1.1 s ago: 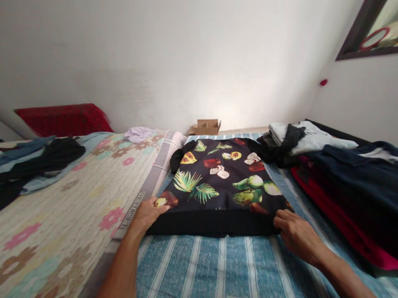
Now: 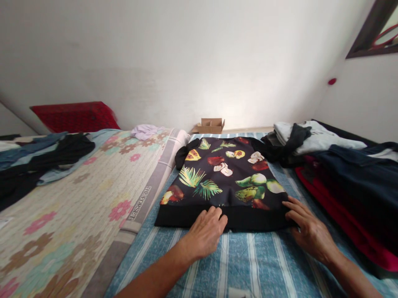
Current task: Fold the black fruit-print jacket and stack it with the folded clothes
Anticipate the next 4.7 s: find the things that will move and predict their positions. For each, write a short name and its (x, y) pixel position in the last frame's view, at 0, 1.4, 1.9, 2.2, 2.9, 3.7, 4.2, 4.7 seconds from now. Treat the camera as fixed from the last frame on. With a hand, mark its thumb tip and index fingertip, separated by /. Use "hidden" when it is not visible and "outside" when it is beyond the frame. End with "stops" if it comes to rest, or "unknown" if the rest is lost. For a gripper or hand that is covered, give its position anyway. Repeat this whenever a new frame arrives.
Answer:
left hand: (214, 231)/(223, 227) (227, 238)/(227, 242) (229, 238)/(227, 240) (220, 237)/(224, 236) (221, 243)/(221, 245) (248, 225)/(241, 201) (239, 214)/(243, 204) (218, 196)/(222, 191)
right hand: (298, 228)/(287, 224) (290, 208)/(293, 212) (292, 211)/(292, 212) (294, 211)/(295, 214) (296, 212)/(299, 215) (292, 214)/(297, 217) (217, 161)/(219, 164) (211, 165)/(215, 167)

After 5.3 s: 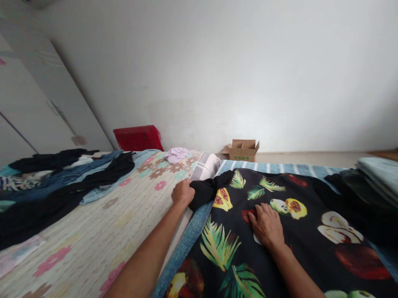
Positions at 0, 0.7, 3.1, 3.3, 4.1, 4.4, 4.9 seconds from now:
black fruit-print jacket: (274, 244) (274, 249) (271, 254) (272, 255) (272, 260) (270, 261) (270, 256)
left hand: (192, 191)/(193, 188) (173, 183)/(166, 176) (235, 179)/(235, 174) unknown
right hand: (251, 212)/(255, 211) (252, 212)/(255, 209) (253, 210)/(255, 208) (253, 210)/(255, 209) (252, 208)/(255, 207) (252, 207)/(255, 206) (250, 208)/(254, 201)

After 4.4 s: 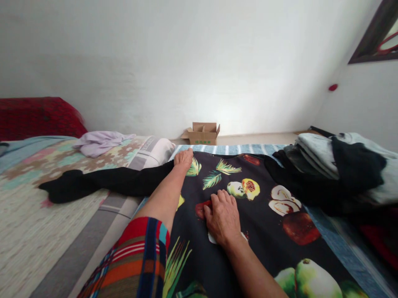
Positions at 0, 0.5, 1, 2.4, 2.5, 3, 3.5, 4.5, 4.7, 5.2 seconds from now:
black fruit-print jacket: (229, 247) (229, 243) (228, 241) (227, 236) (228, 237) (232, 244) (233, 236) (239, 249) (239, 255) (242, 277)
left hand: (191, 154)/(190, 153) (183, 161)/(180, 163) (168, 166)/(171, 165) (205, 164)/(199, 162) (209, 164)/(203, 162) (216, 167)/(206, 162) (230, 191)/(222, 179) (252, 282)/(237, 237) (253, 295)/(233, 246) outside/(133, 284)
right hand: (208, 204)/(211, 201) (206, 206)/(211, 195) (205, 206)/(211, 192) (203, 202)/(210, 189) (204, 199)/(211, 189) (249, 171)/(254, 166) (247, 179)/(250, 174) (259, 268)/(260, 227) outside/(255, 252) outside

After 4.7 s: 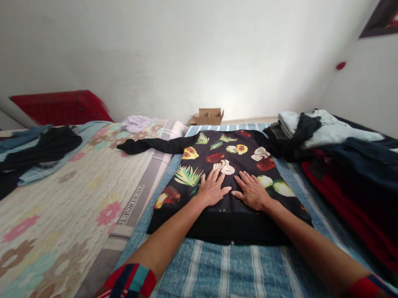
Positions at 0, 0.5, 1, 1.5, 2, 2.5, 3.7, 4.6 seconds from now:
left hand: (231, 187)/(224, 174) (179, 187)/(176, 183) (173, 187)/(170, 182) (197, 186)/(189, 175) (205, 186)/(195, 175) (207, 184)/(196, 175) (206, 185)/(195, 175) (242, 165)/(236, 157)
right hand: (232, 192)/(236, 177) (229, 208)/(231, 191) (229, 205)/(229, 189) stops

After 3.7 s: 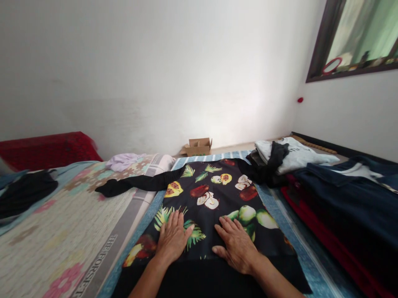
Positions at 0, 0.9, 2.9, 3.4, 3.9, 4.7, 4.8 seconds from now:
black fruit-print jacket: (210, 210) (210, 210) (211, 202) (209, 197) (205, 210) (203, 212) (203, 212)
left hand: (191, 227)/(181, 215) (229, 198)/(223, 189) (265, 161)/(264, 161) (221, 144)/(225, 144) (193, 171)/(196, 171) (199, 174)/(198, 174) (199, 176)/(198, 176)
right hand: (213, 249)/(215, 227) (230, 199)/(237, 189) unknown

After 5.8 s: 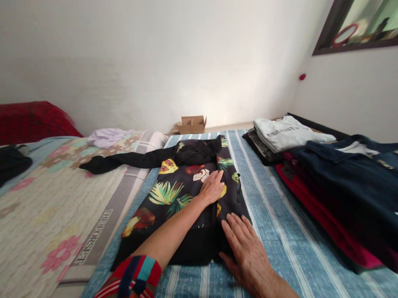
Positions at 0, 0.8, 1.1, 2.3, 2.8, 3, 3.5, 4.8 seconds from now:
left hand: (223, 184)/(225, 173) (225, 190)/(229, 184) (228, 193)/(228, 185) (228, 200)/(226, 187) (190, 165)/(193, 158) (180, 161)/(182, 157) (177, 140)/(180, 141) (162, 165)/(163, 159)
right hand: (229, 248)/(222, 224) (249, 248)/(231, 233) (251, 249)/(234, 232) (213, 166)/(215, 160) (208, 168)/(213, 159) (208, 168)/(213, 160) unknown

